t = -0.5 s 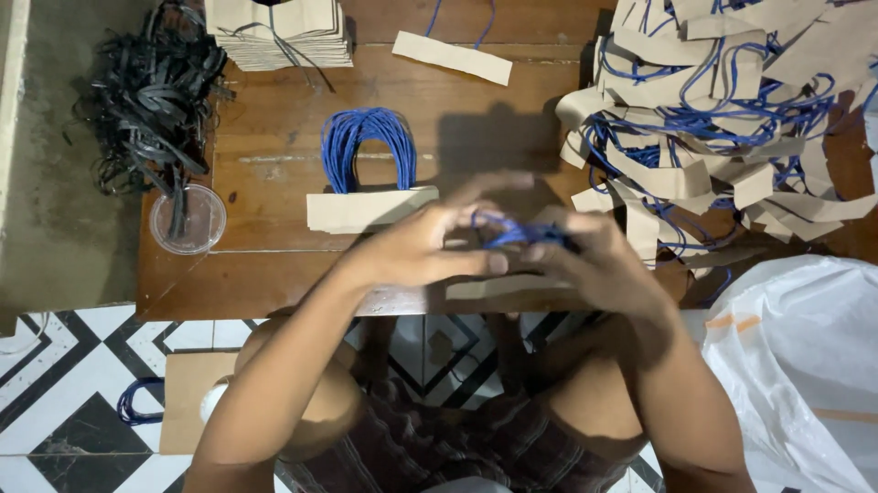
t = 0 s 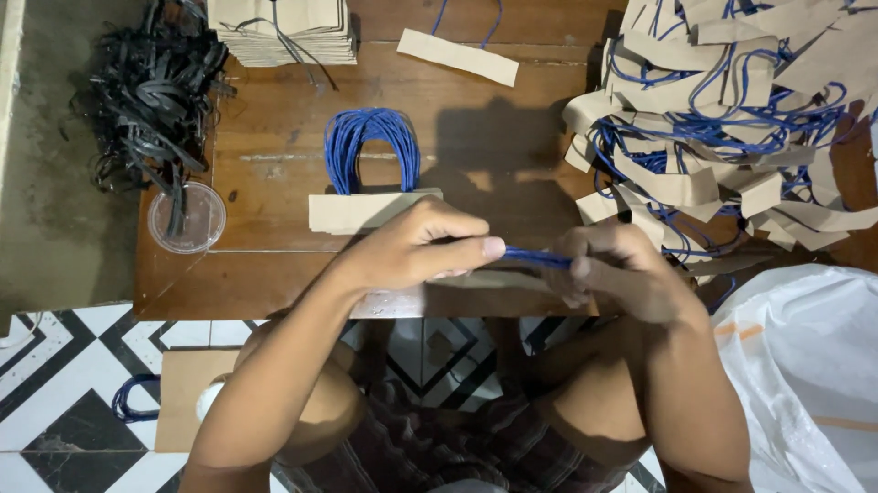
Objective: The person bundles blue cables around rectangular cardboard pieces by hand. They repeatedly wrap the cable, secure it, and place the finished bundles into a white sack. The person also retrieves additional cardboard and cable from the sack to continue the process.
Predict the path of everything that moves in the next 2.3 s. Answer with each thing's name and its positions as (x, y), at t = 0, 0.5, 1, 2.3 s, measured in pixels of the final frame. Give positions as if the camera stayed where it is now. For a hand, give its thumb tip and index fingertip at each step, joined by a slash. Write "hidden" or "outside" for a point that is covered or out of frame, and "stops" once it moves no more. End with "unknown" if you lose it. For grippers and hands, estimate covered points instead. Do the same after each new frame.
bunch of blue cord loops with cardboard strips: (528, 264) (528, 257) (523, 257) (498, 170)
left hand: (501, 248)/(456, 280) (494, 241)/(458, 273) (498, 237)/(467, 269) (504, 177)/(491, 118)
right hand: (561, 268)/(565, 294) (570, 235)/(572, 271) (560, 225)/(574, 269) (620, 198)/(694, 138)

